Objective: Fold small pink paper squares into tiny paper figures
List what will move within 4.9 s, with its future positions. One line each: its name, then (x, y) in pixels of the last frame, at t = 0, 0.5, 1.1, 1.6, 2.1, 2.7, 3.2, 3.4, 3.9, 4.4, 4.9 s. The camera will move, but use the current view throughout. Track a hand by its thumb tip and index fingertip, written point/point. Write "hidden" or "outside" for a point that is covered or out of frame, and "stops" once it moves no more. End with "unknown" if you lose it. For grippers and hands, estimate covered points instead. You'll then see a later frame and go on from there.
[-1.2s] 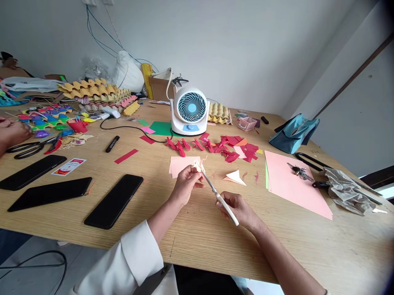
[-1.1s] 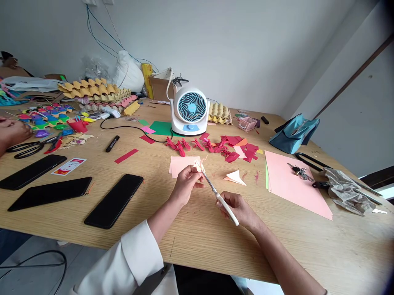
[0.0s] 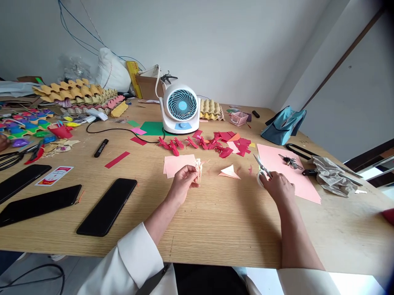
white-handled scissors: (264, 170) (274, 180) stops
tiny pink paper figure: (198, 170) (208, 177) (213, 185) stops
left hand: (201, 173)/(197, 173) (210, 181)/(207, 182) (216, 184)/(211, 182) (214, 183)/(208, 186) (215, 185)/(209, 188) (216, 183)/(208, 187) (215, 184)/(209, 189) (217, 186)/(211, 190) (216, 184)/(210, 189) (216, 185)/(211, 189) (217, 188)/(213, 190)
right hand: (261, 174)/(266, 177) (236, 175)/(234, 175) (213, 188)/(216, 193) (216, 188)/(214, 188) (218, 191)/(214, 193) (217, 191)/(214, 191) (218, 191)/(213, 192) (217, 190)/(214, 193) (215, 187)/(216, 190) (215, 184)/(219, 189) (215, 185)/(217, 184)

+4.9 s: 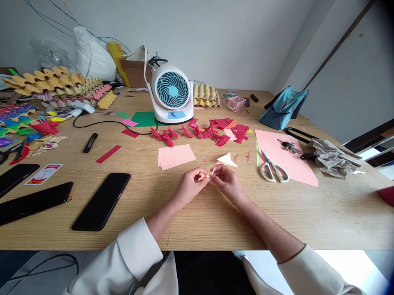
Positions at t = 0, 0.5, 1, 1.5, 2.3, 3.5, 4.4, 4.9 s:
white-handled scissors: (271, 166) (271, 166) (269, 163) (259, 165) (236, 168) (229, 179) stops
tiny pink paper figure: (207, 175) (205, 177) (203, 171) stops
left hand: (212, 178)/(208, 179) (209, 178)/(204, 184) (205, 169)/(202, 175) (203, 169)/(200, 178) (199, 167)/(198, 176) (202, 168)/(201, 177) stops
right hand: (209, 175)/(212, 173) (209, 175)/(211, 177) (265, 166)/(269, 165) unknown

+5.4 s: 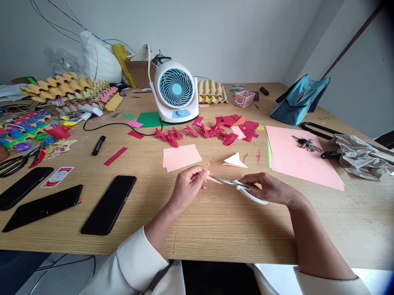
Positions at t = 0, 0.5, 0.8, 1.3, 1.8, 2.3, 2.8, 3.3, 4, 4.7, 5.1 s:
white-handled scissors: (239, 184) (246, 182) (287, 164) (295, 172) stops
tiny pink paper figure: (208, 174) (206, 173) (205, 173) (212, 178) (216, 184) (217, 182) (213, 183) (214, 181) (216, 179) (222, 179) (223, 180)
left hand: (208, 172)/(208, 180) (205, 170)/(205, 178) (206, 170)/(205, 177) (215, 177)/(214, 183) (219, 181)/(218, 187) (219, 184)/(214, 187) (214, 185)/(213, 187) (217, 184)/(211, 188) (216, 181)/(214, 179) (214, 181)/(218, 183) (218, 185)/(222, 187)
right hand: (241, 189)/(239, 193) (249, 184)/(249, 190) (284, 168)/(289, 171) (223, 182)/(220, 179) (218, 182)/(222, 185) (219, 179)/(223, 186) (217, 182)/(219, 187) (218, 181)/(220, 185) (217, 181)/(219, 181) (219, 177)/(224, 181) (221, 179)/(226, 184)

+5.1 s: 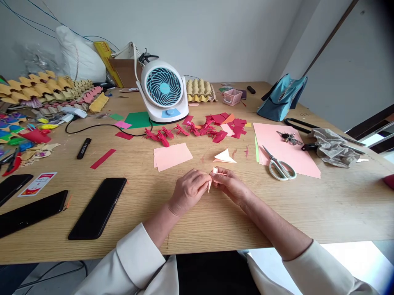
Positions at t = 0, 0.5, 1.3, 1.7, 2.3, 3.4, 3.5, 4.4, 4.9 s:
left hand: (208, 181)/(212, 182) (207, 182)/(212, 183) (208, 178)/(206, 182) (209, 178)/(206, 182) (207, 179)/(208, 183) (214, 181)/(210, 175) (214, 182)/(209, 175) (209, 176)/(205, 178) (210, 178)/(204, 181)

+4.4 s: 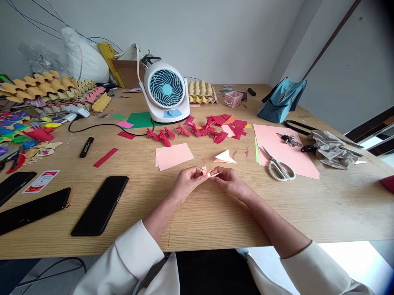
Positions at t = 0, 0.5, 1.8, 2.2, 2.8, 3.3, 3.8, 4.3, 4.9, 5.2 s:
left hand: (210, 175)/(206, 177) (210, 177)/(205, 180) (210, 175)/(206, 178) (212, 177)/(205, 180) (211, 177)/(205, 182) (207, 174)/(206, 180) (207, 172)/(203, 172) (203, 170)/(207, 165) (208, 173)/(208, 178) (208, 173)/(207, 181)

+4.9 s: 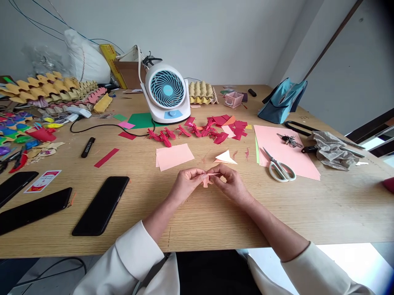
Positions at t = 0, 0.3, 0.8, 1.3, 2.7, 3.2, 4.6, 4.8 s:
right hand: (211, 176)/(207, 176) (211, 176)/(206, 175) (211, 176)/(206, 176) (212, 176)/(210, 177) (209, 175)/(210, 177) (210, 175)/(211, 177) (212, 175)/(211, 179) (211, 174)/(214, 182)

